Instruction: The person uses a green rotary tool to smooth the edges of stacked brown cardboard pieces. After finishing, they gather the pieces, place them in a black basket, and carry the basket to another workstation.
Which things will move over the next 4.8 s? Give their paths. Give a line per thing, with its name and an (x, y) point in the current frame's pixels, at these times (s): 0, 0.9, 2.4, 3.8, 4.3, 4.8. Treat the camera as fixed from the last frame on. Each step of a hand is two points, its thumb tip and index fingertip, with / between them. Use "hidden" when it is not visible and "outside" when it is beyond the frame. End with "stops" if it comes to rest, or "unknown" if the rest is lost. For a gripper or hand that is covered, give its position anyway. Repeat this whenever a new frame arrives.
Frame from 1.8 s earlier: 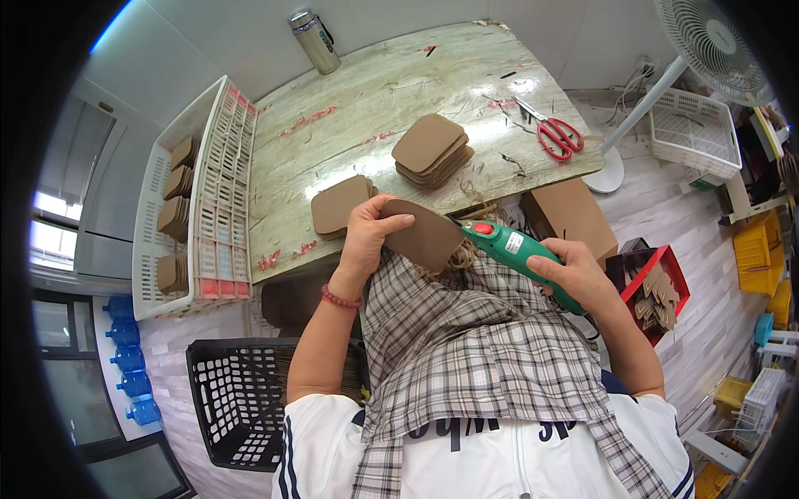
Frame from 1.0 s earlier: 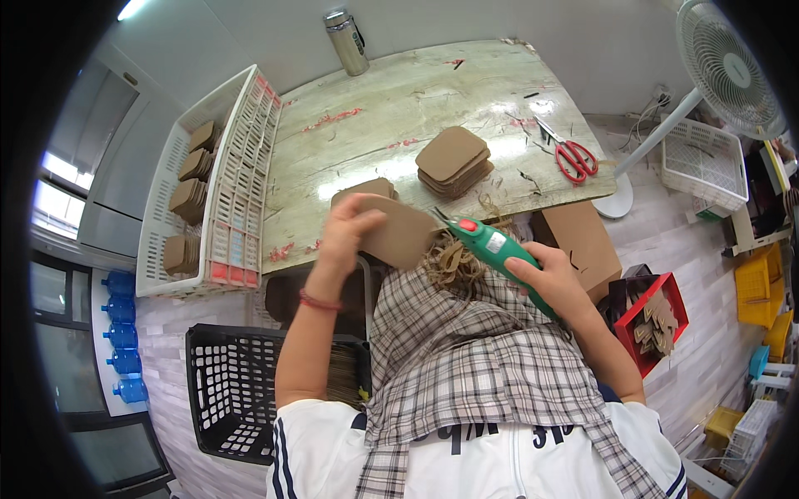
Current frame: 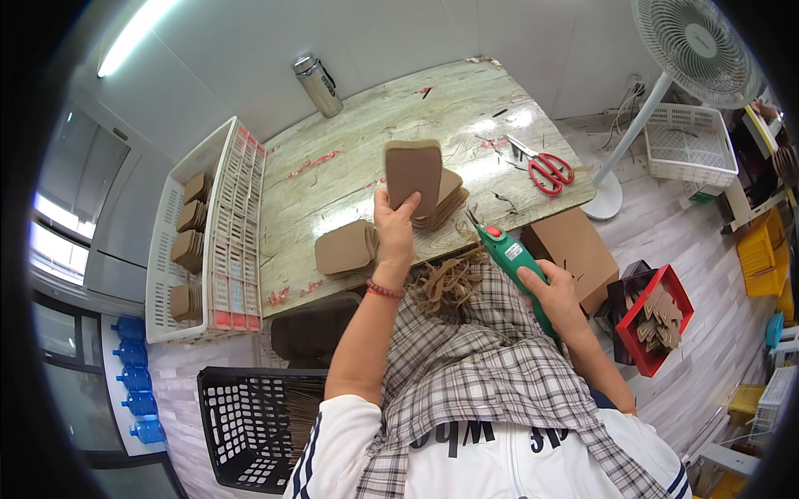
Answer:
green electric cutting tool: (521, 264) (518, 243) (526, 280) (485, 279) (513, 273) (522, 267)
brown cardboard piece: (413, 178) (445, 200) (432, 267) (400, 277) (338, 243) (338, 243)
brown cardboard piece: (443, 188) (443, 188) (443, 188) (443, 188) (428, 189) (427, 178)
left hand: (418, 193)/(405, 188) (456, 219)/(445, 199) (422, 264)/(422, 250) (383, 257)/(384, 245) (405, 201)/(388, 181) (418, 192)/(404, 193)
right hand: (521, 272)/(521, 277) (518, 251)/(518, 255) (531, 286)/(531, 294) (487, 290)/(493, 292) (515, 282)/(518, 287) (521, 272)/(523, 277)

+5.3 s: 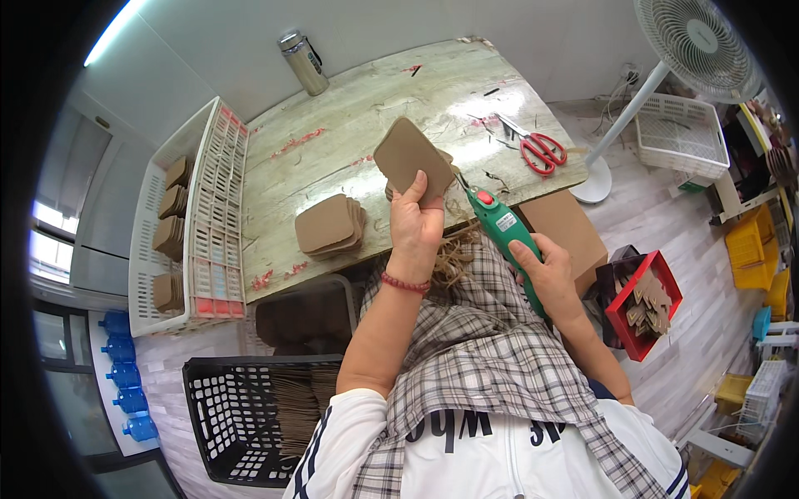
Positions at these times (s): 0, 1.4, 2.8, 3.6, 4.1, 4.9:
green electric cutting tool: (513, 237) (533, 258) (507, 277) (506, 255) (517, 252) (514, 236)
brown cardboard piece: (413, 162) (449, 226) (424, 269) (325, 219) stops
left hand: (420, 172)/(409, 157) (440, 240)/(446, 212) (419, 251)/(417, 242) (318, 201)/(301, 180) (418, 178)/(399, 168) (435, 178)/(424, 163)
right hand: (513, 244)/(512, 249) (534, 266)/(535, 268) (513, 286)/(514, 284) (509, 263)/(509, 268) (518, 259)/(518, 265) (513, 243)/(512, 248)

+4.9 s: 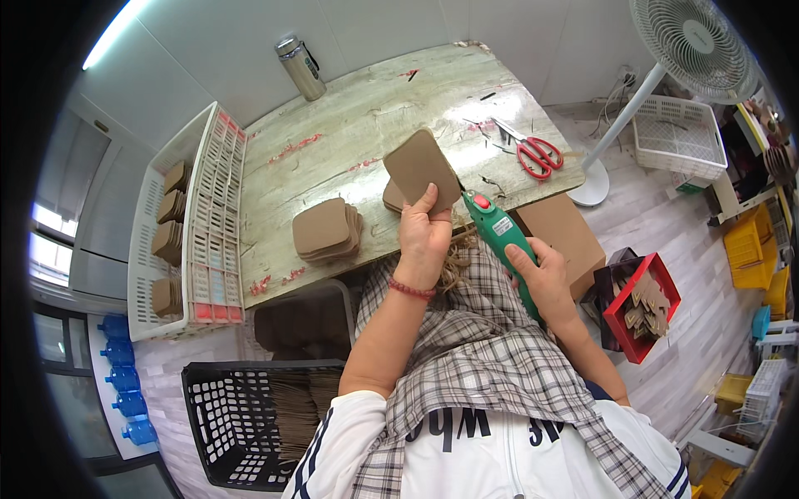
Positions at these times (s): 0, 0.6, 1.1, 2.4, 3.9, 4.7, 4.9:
green electric cutting tool: (509, 241) (527, 229) (524, 256) (490, 269) (517, 250) (521, 226) (526, 230)
brown cardboard piece: (422, 172) (447, 201) (442, 229) (425, 277) (319, 226) stops
brown cardboard piece: (396, 191) (396, 191) (396, 191) (396, 191) (404, 174) (452, 196) (450, 206)
left hand: (431, 184)/(420, 169) (452, 215)/(444, 196) (431, 243)/(436, 217) (422, 262)/(422, 249) (414, 182)/(403, 172) (459, 212)/(450, 192) (453, 220)/(448, 199)
right hand: (509, 248)/(508, 253) (529, 234)/(525, 241) (523, 266)/(528, 267) (495, 276)/(498, 278) (518, 256)/(515, 261) (523, 230)/(518, 239) (530, 233)/(526, 244)

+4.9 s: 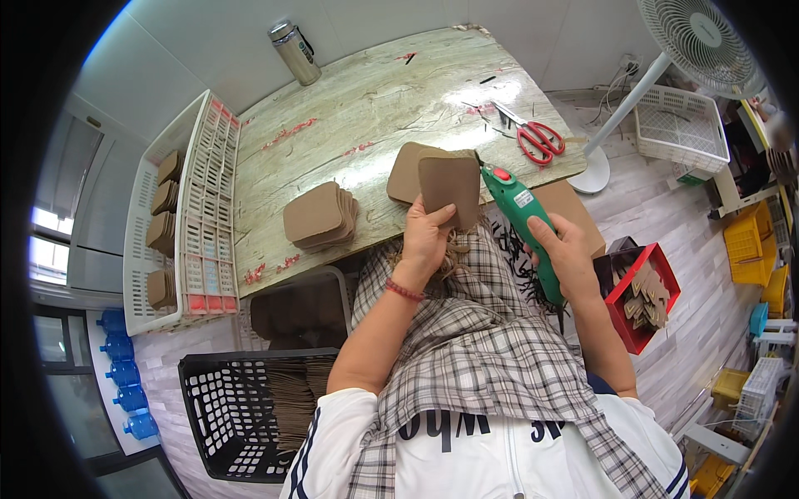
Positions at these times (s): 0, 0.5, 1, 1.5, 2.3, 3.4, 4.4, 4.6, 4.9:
green electric cutting tool: (528, 217) (527, 245) (516, 250) (507, 253) (504, 262) (515, 245) (515, 230) (517, 224) (523, 213)
brown cardboard piece: (449, 191) (445, 218) (432, 242) (426, 251) (428, 256) (311, 211) stops
brown cardboard piece: (408, 171) (408, 171) (408, 171) (408, 171) (408, 171) (421, 169) (425, 158) (436, 166) (451, 184)
left hand: (452, 205)/(447, 184) (433, 233)/(441, 207) (416, 248)/(423, 232) (411, 253)/(418, 239) (424, 238)/(423, 230) (415, 184)/(389, 169) (435, 174)/(422, 158) (446, 185)/(434, 166) (460, 201)/(448, 180)
right hand: (532, 220)/(527, 231) (531, 253)/(535, 262) (519, 256)/(520, 265) (513, 258)/(514, 267) (507, 272)/(509, 271) (518, 251)/(517, 257) (514, 236)/(512, 242) (517, 229)/(514, 235) (524, 218)/(519, 226)

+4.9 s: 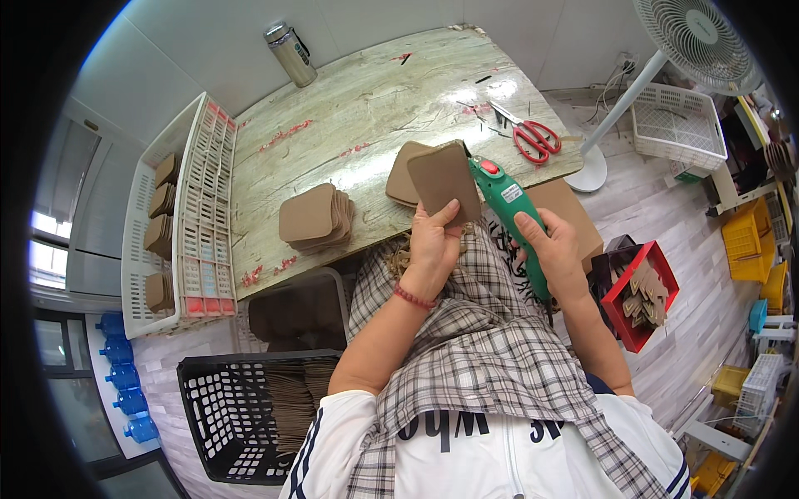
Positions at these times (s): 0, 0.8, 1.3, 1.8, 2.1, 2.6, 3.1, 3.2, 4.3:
green electric cutting tool: (518, 212) (512, 243) (513, 253) (503, 271) (492, 267) (498, 262) (503, 258) (509, 257) (511, 230)
brown cardboard piece: (444, 185) (439, 235) (406, 242) (415, 263) (426, 276) (387, 261) (303, 216) stops
brown cardboard piece: (403, 173) (403, 173) (403, 173) (403, 173) (403, 173) (403, 173) (403, 173) (403, 173) (413, 154)
left hand: (454, 201)/(442, 181) (427, 250)/(434, 224) (398, 232)/(392, 225) (409, 248)/(409, 239) (424, 261)/(424, 249) (381, 245)/(380, 236) (286, 197)/(273, 183) (343, 181)/(319, 158) (418, 169)/(408, 157)
right hand: (519, 217)/(514, 225) (514, 251)/(516, 257) (518, 259)/(517, 267) (509, 277)/(509, 278) (496, 276)/(499, 278) (499, 272)/(501, 270) (510, 268)/(511, 270) (515, 266)/(517, 272) (510, 238)/(509, 243)

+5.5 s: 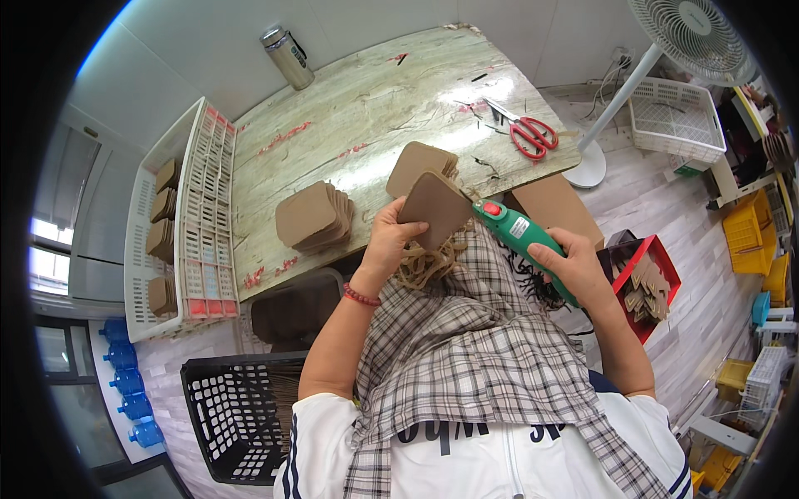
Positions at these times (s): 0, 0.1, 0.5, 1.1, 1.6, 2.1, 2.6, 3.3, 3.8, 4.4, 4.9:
green electric cutting tool: (527, 238) (524, 243) (510, 240) (511, 258) (499, 260) (493, 244) (514, 239) (504, 230) (511, 214) (524, 233) (508, 240)
brown cardboard piece: (434, 211) (436, 219) (440, 239) (410, 244) (430, 263) (297, 211) stops
brown cardboard piece: (416, 166) (416, 166) (416, 166) (416, 166) (416, 166) (416, 166) (420, 170) (403, 161) (438, 177) (433, 208) (441, 240)
left hand: (426, 224)/(428, 200) (427, 232)/(430, 206) (426, 247)/(431, 226) (399, 226)/(395, 218) (425, 247)/(423, 235) (285, 201)/(280, 189) (417, 186)/(392, 170) (413, 174)/(401, 161) (448, 191)/(435, 173) (427, 222)/(427, 196) (430, 252)/(437, 227)
right hand: (530, 249)/(533, 253) (526, 252)/(530, 255) (514, 247)/(518, 257) (517, 264)/(519, 269) (503, 267)/(505, 268) (497, 250)/(496, 254) (520, 245)/(518, 252) (505, 238)/(504, 243) (511, 220)/(509, 228) (528, 242)/(530, 247) (510, 249)/(514, 254)

